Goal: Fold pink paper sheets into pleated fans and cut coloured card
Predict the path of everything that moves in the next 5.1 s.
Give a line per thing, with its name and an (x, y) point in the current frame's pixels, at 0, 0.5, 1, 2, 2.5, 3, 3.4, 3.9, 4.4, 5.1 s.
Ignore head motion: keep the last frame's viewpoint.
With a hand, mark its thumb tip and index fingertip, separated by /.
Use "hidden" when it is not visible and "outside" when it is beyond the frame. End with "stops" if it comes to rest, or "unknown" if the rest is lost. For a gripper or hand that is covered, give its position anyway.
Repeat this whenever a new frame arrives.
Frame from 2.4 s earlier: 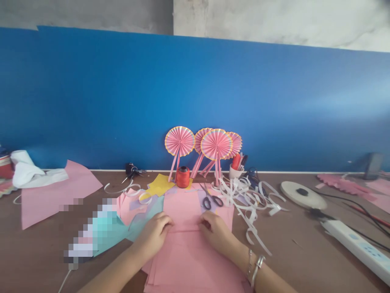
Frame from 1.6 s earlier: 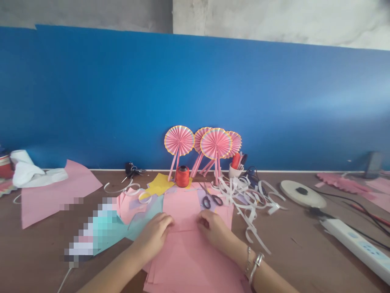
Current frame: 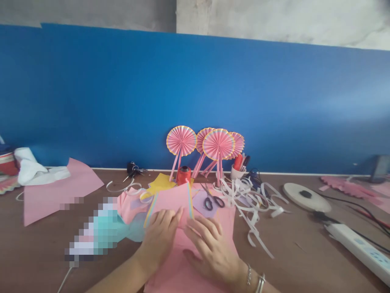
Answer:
pink pleated paper strip with yellow edges: (171, 208) (186, 214) (185, 213) (185, 211) (184, 212) (181, 209) (182, 215) (187, 217) stops
left hand: (171, 224)/(182, 210) (173, 231)/(175, 237) (169, 224)/(176, 228) (171, 226)/(181, 226) (160, 223)/(165, 234) (181, 219)/(180, 233) (170, 222)/(178, 216) (177, 230)/(179, 238) (173, 226)/(177, 231) (172, 224)/(176, 228)
right hand: (193, 246)/(186, 233) (205, 233)/(198, 237) (206, 226)/(204, 230) (206, 225)/(200, 223) (210, 230)/(203, 236) (199, 237)/(190, 237) (201, 243)/(192, 236) (202, 231)/(197, 237) (207, 225)/(206, 233) (207, 225)/(207, 228)

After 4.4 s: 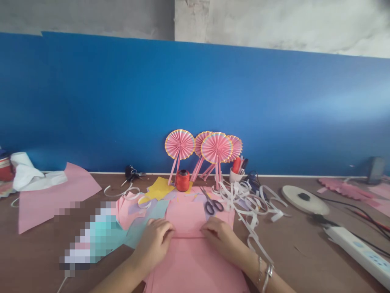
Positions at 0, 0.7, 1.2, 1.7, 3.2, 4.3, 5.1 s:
right hand: (206, 229)/(205, 238) (206, 229)/(206, 232) (207, 230)/(205, 233) (205, 234)/(200, 240) (206, 238)/(200, 241) (207, 228)/(205, 233) (205, 225)/(203, 229)

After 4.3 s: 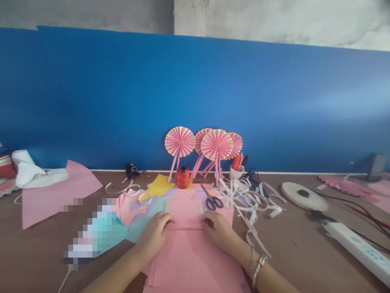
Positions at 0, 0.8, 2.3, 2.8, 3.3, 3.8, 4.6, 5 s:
pink pleated paper strip with yellow edges: (185, 216) (185, 214) (180, 206) (184, 212) (186, 218) stops
left hand: (170, 223)/(174, 227) (171, 223)/(175, 227) (182, 222)/(186, 229) (175, 223)/(183, 216) (176, 227)/(179, 232) (172, 223)/(176, 226) (173, 221)/(176, 224) (180, 227)/(190, 227)
right hand: (207, 224)/(205, 228) (205, 221)/(203, 224) (197, 234)/(187, 233) (200, 234)/(192, 221) (206, 228)/(199, 229) (207, 225)/(205, 228) (207, 224)/(202, 224) (203, 227)/(193, 226)

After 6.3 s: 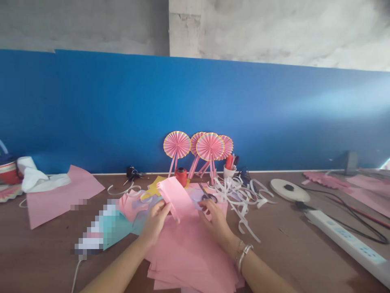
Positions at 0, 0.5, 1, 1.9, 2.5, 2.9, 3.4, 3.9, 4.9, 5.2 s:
pink pleated paper strip with yellow edges: (176, 199) (166, 206) (182, 210) (186, 216) (186, 212) (185, 214) (187, 217) stops
left hand: (172, 204)/(174, 206) (171, 207)/(170, 202) (179, 209)/(180, 200) (177, 219)/(191, 214) (174, 215)/(185, 208) (179, 222)/(184, 221) (175, 222)/(178, 229) (173, 220)/(177, 223) (175, 220)/(183, 222) (167, 221)/(175, 230)
right hand: (202, 212)/(198, 206) (198, 222)/(191, 209) (194, 224)/(193, 229) (202, 207)/(201, 198) (218, 200)/(218, 189) (194, 228)/(189, 221) (199, 221)/(197, 226) (201, 218)/(198, 223) (201, 220)/(193, 218) (202, 222)/(195, 227)

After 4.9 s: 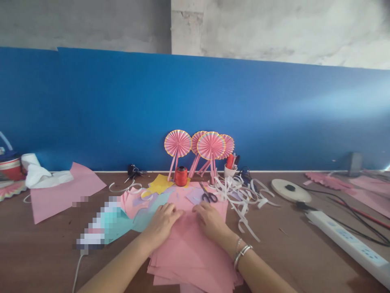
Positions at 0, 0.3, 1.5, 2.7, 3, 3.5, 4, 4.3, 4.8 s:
pink pleated paper strip with yellow edges: (186, 214) (185, 215) (176, 198) (185, 216) (185, 215) (186, 215) (184, 216) (181, 199) (175, 200)
left hand: (175, 218)/(183, 219) (167, 219)/(175, 227) (170, 205)/(174, 204) (172, 217)/(177, 219) (172, 216)/(178, 219) (178, 219)/(185, 219) (159, 215)/(170, 220) (160, 209)/(166, 214) (175, 208)/(177, 213)
right hand: (201, 218)/(193, 216) (201, 220)/(195, 225) (196, 222)/(188, 216) (202, 216)/(198, 220) (201, 217)/(198, 216) (201, 218)/(193, 217) (207, 223)/(198, 225) (202, 213)/(196, 212) (194, 224)/(185, 219)

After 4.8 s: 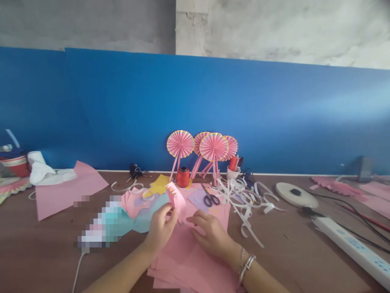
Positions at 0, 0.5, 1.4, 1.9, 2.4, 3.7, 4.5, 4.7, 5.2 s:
pink pleated paper strip with yellow edges: (176, 202) (186, 214) (186, 220) (186, 218) (187, 218) (186, 218) (174, 201) (176, 199) (186, 216)
left hand: (176, 209)/(178, 215) (179, 217)/(183, 220) (174, 219)/(179, 223) (173, 217)/(175, 220) (173, 217)/(176, 220) (162, 218)/(171, 228) (182, 208)/(180, 206) (179, 207)/(177, 201) (179, 218)/(182, 220)
right hand: (195, 227)/(186, 221) (195, 220)/(187, 215) (203, 218)/(199, 224) (204, 218)/(203, 221) (203, 217)/(202, 220) (209, 224)/(201, 227) (194, 224)/(187, 223) (191, 229)/(186, 227) (196, 218)/(191, 217)

